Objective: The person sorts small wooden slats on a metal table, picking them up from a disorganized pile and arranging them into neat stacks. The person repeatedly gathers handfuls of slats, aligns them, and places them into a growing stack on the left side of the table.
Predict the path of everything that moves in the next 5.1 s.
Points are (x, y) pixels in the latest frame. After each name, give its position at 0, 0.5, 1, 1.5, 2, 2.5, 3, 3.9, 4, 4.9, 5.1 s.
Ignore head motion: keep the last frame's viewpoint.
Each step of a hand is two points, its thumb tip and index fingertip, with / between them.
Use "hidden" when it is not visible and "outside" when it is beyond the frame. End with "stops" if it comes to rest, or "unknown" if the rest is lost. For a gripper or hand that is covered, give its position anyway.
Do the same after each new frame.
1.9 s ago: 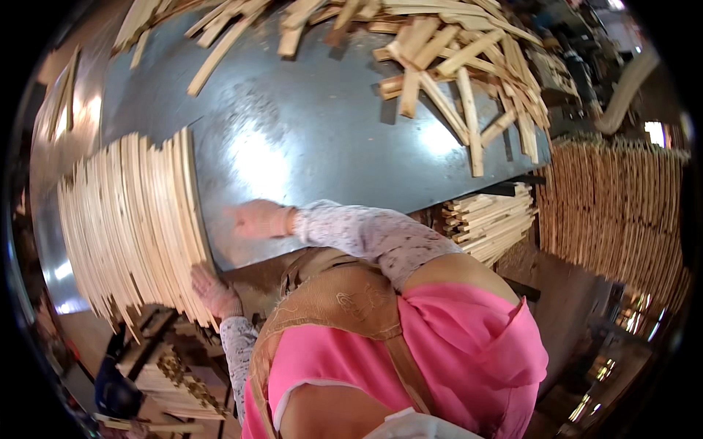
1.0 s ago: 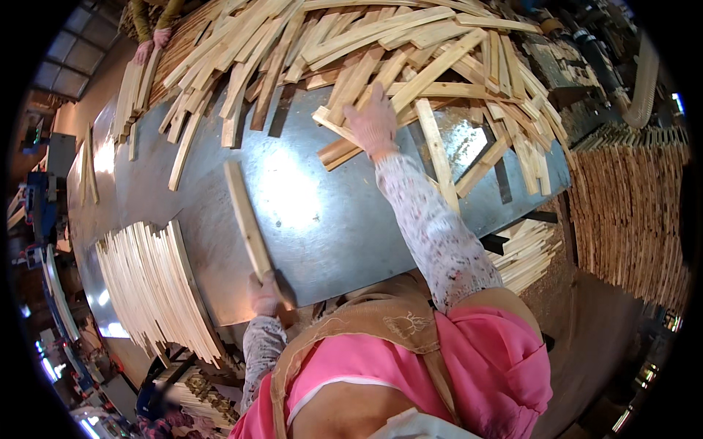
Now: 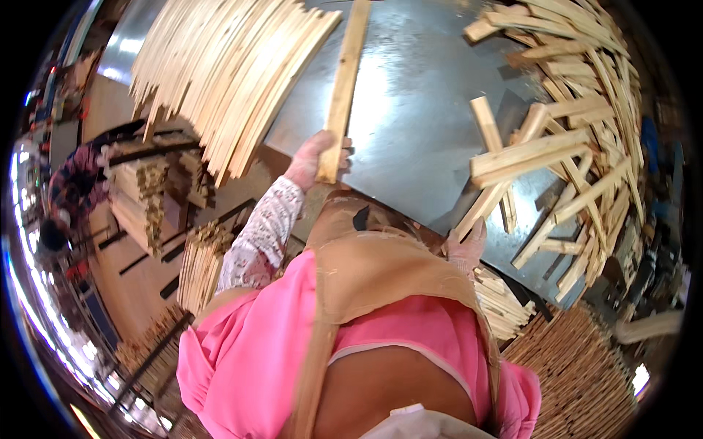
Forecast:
pale wooden slat: (345, 88) (307, 70) (311, 75) stops
reddish wooden slat: (503, 170) (479, 170) (459, 165) (460, 151) (473, 145) (339, 78) (365, 83) outside outside outside outside
pale wooden slat: (533, 165) (533, 165) (516, 179) (415, 94) (320, 65) (307, 80) (358, 74) outside outside outside outside
long knotted wooden slat: (529, 149) (529, 149) (537, 130) (472, 137) (389, 115) (389, 115) (409, 104) (363, 10) (368, 12) (389, 27) (381, 20)
left hand: (328, 137)/(343, 138) (293, 138)/(281, 116) (430, 153)/(436, 118) (389, 167)/(402, 167) (322, 140)/(317, 126) (323, 161)/(306, 132) (322, 159)/(304, 123) outside outside outside outside
right hand: (458, 230)/(485, 218) (451, 200)/(465, 199) (437, 209)/(459, 202) (442, 197)/(454, 185) (447, 185)/(464, 179) (331, 140)/(344, 123) (392, 105)/(435, 101) (375, 110)/(384, 115) (383, 108)/(391, 114) (380, 126)/(387, 125) (379, 120)/(383, 115)

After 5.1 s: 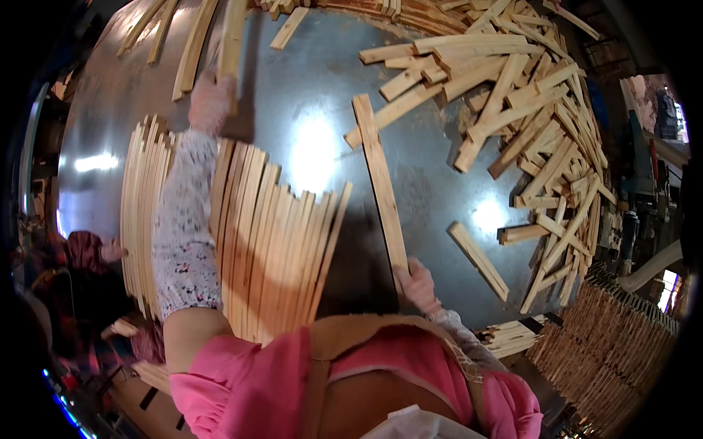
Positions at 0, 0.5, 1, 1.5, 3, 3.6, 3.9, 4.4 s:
row of aligned wooden slats: (258, 241) (258, 241) (258, 241) (292, 250) (278, 272) (243, 202) (269, 261) (254, 266)
long knotted wooden slat: (381, 192) (436, 253) (248, 281) (158, 301) stops
left hand: (230, 80)/(225, 80) (309, 327)/(293, 318) (255, 293)/(235, 276) (225, 279)/(210, 263) (239, 262)/(228, 231) (133, 215)/(152, 183) (213, 246)/(211, 225) (202, 260)/(181, 243)
right hand: (395, 276)/(397, 269) (422, 268)/(418, 266) (346, 318)/(341, 296) (317, 193)/(324, 176) (308, 262)/(329, 238) (340, 251)/(336, 188) (333, 269)/(331, 242) (308, 288)/(310, 265)

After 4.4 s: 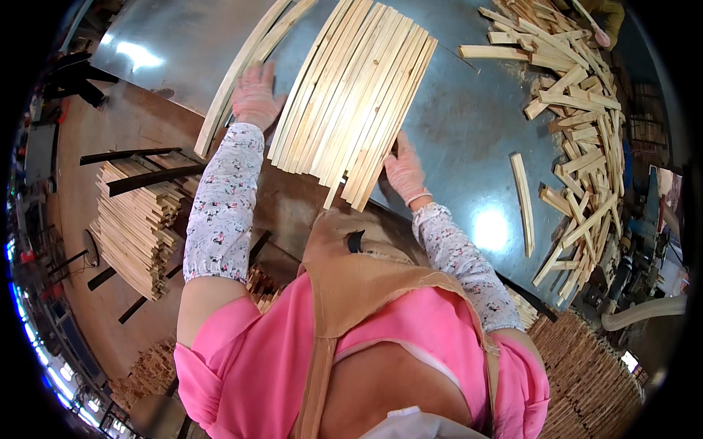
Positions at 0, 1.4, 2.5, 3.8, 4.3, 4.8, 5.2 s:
row of aligned wooden slats: (351, 99) (422, 127) (351, 111) (205, 18) stops
short pale wooden slat: (523, 203) (506, 188) (426, 167) (502, 259) (507, 287) (451, 333) hidden
thin pale wooden slat: hidden hidden hidden (519, 225) (515, 298) (452, 339) hidden
left hand: (278, 90)/(267, 64) (495, 218)/(488, 217) (367, 176)/(346, 162) (504, 204)/(518, 199) (526, 305)/(547, 277) (457, 258)/(471, 236) (465, 287)/(471, 266)
right hand: (386, 150)/(395, 131) (501, 208)/(494, 202) (423, 156)/(424, 149) (513, 270)/(523, 251) (483, 318)/(506, 310) (444, 328)/(444, 327) (441, 340)/(436, 338)

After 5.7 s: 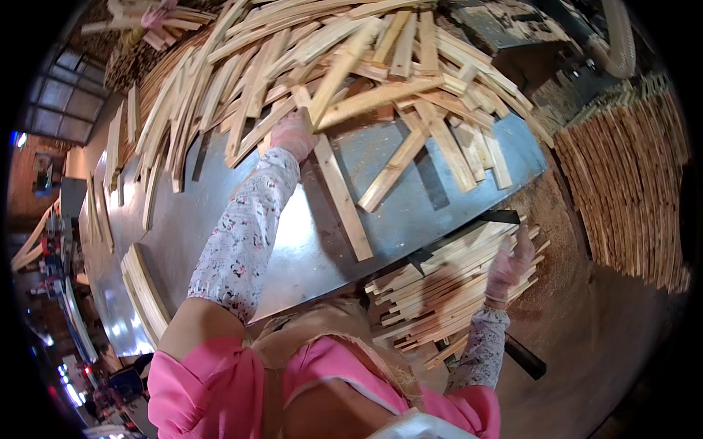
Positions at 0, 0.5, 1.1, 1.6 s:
yellowish wooden slat: (342, 69) (187, 248) (157, 292) (147, 292)
pale knotted wooden slat: (337, 187) (290, 178) (167, 285) (153, 292)
left hand: (319, 142)/(300, 119) (216, 262)/(227, 255) (190, 305)/(196, 289) (189, 328)/(175, 322)
right hand: (505, 238)/(517, 227) (306, 208)/(318, 178) (179, 282)/(191, 279) (180, 300)/(182, 292)

